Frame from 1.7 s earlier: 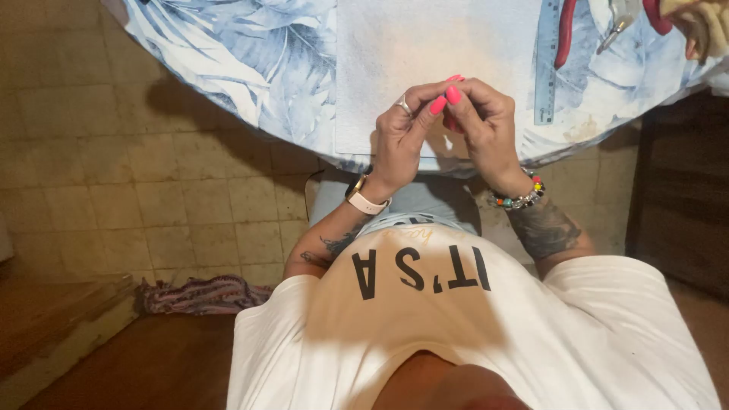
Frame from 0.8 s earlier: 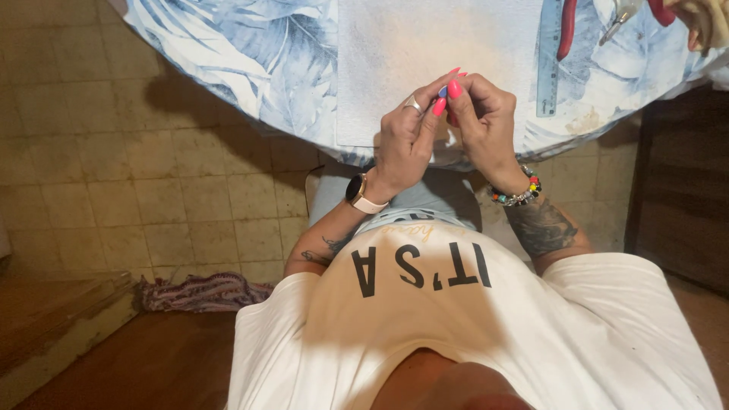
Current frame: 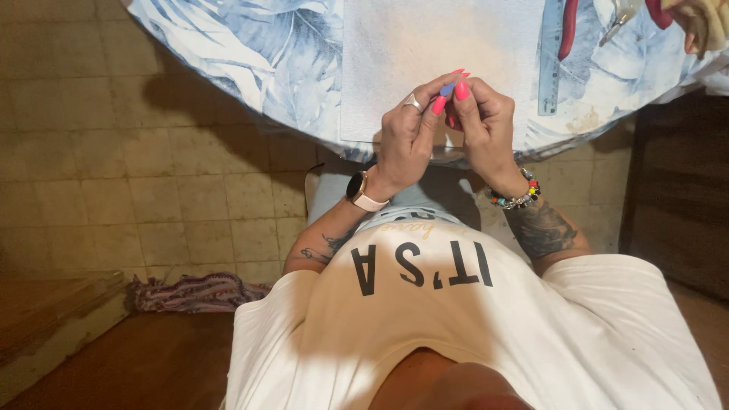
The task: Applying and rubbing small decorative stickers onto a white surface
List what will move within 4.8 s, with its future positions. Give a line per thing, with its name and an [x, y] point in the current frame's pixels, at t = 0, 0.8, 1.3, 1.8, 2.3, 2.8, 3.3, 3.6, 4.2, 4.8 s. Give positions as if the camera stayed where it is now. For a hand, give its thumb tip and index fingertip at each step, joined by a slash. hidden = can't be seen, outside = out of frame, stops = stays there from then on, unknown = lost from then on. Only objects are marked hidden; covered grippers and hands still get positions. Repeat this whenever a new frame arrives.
small blue petal-shaped piece: [447, 90] [437, 42] [433, 19] outside outside outside outside hidden hidden hidden
left hand: [441, 101]/[458, 75] [404, 36]/[403, 6] [401, 58]/[396, 50] [405, 50]/[404, 30] outside outside outside outside outside outside
right hand: [459, 89]/[443, 102] [441, 5]/[442, 9] [437, 24]/[445, 13] [436, 15]/[441, 8] outside outside outside outside outside outside

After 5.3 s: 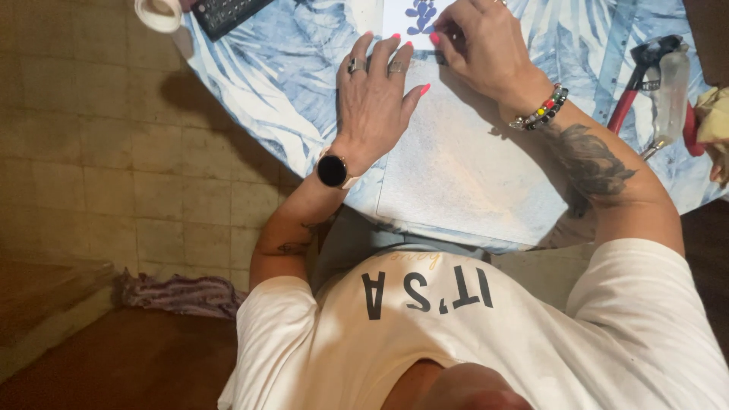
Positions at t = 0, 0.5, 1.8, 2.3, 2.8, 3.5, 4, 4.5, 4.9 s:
right hand: [442, 32]/[441, 27] [432, 33]/[429, 14] [428, 28]/[427, 16] [431, 31]/[428, 16] [430, 31]/[427, 13] [427, 32]/[423, 20] stops

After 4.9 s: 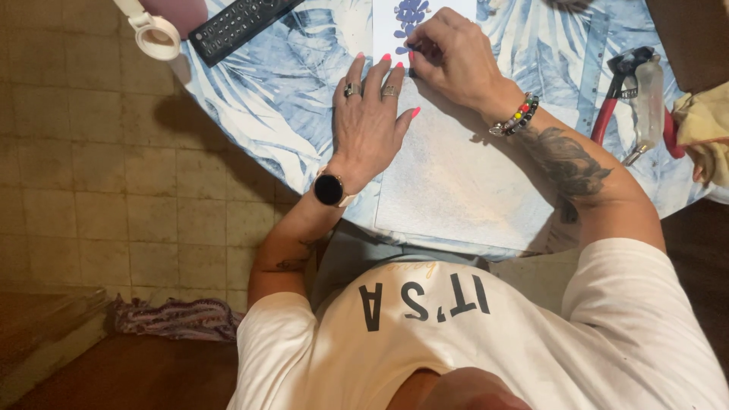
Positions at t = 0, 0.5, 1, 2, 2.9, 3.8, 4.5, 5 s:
small blue petal-shaped piece: hidden hidden hidden [495, 194] hidden hidden [501, 212] [502, 221]
left hand: [414, 109]/[398, 65] [412, 112]/[397, 66] [412, 112]/[398, 68] [486, 200]/[504, 185] [479, 262]/[474, 217] [473, 268]/[470, 215] [500, 236]/[498, 210] [498, 225]/[503, 216]
right hand: [416, 55]/[411, 42] [414, 55]/[409, 42] [423, 53]/[420, 40] [515, 187]/[511, 181] [483, 203]/[490, 196] [445, 147]/[457, 148] [508, 210]/[496, 217] [510, 226]/[499, 232]

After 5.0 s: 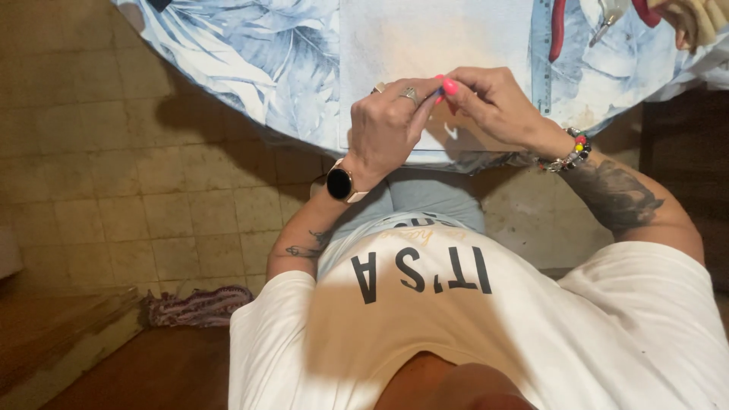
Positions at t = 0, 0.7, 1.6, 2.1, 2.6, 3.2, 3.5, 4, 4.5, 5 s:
left hand: [438, 95]/[440, 82] [441, 152]/[426, 106] [441, 111]/[432, 71] [432, 88]/[434, 81] [428, 92]/[428, 81] [428, 97]/[417, 66] [426, 103]/[423, 89] [432, 152]/[421, 104] [436, 158]/[420, 102] [433, 107]/[433, 77]
right hand: [446, 88]/[445, 108] [391, 53]/[410, 55] [448, 71]/[439, 93] [439, 81]/[441, 109] [433, 88]/[431, 111] [433, 86]/[424, 100] [433, 88]/[433, 107] [434, 78]/[450, 79] [443, 89]/[458, 86] [439, 82]/[444, 104]

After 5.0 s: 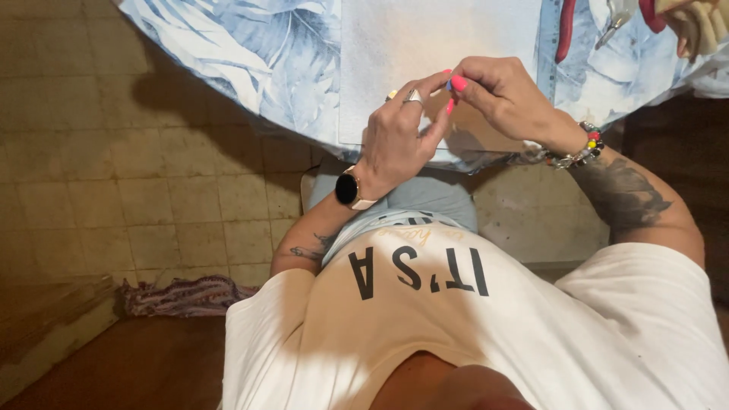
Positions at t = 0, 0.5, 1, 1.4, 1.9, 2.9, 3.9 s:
left hand: [444, 106]/[445, 74] [441, 107]/[438, 96] [447, 150]/[430, 102] [449, 156]/[428, 100] [450, 157]/[429, 101] [453, 162]/[433, 99] [430, 107]/[409, 64]
right hand: [452, 80]/[454, 103] [447, 89]/[457, 108] [386, 11]/[406, 13] [467, 105]/[483, 106] unknown

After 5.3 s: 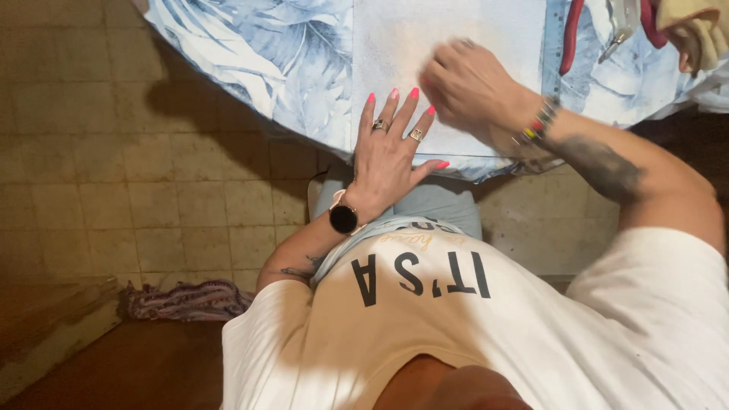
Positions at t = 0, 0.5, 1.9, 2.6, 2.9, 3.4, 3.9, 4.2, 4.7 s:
small blue petal-shaped piece: hidden hidden [472, 95] hidden hidden hidden hidden hidden [456, 81]
left hand: [445, 162]/[433, 110] [448, 173]/[430, 110] [463, 113]/[469, 84] [451, 136]/[444, 101] [446, 153]/[434, 115] [445, 161]/[430, 116] [448, 167]/[433, 117] [450, 169]/[434, 116] [454, 106]/[449, 66]
right hand: [425, 80]/[437, 82] [446, 115]/[457, 109] [480, 87]/[474, 107] [475, 101]/[489, 104] [418, 75]/[425, 72] [424, 103]/[431, 94] [425, 83]/[435, 86] [434, 93]/[444, 92] [465, 74]/[454, 91]

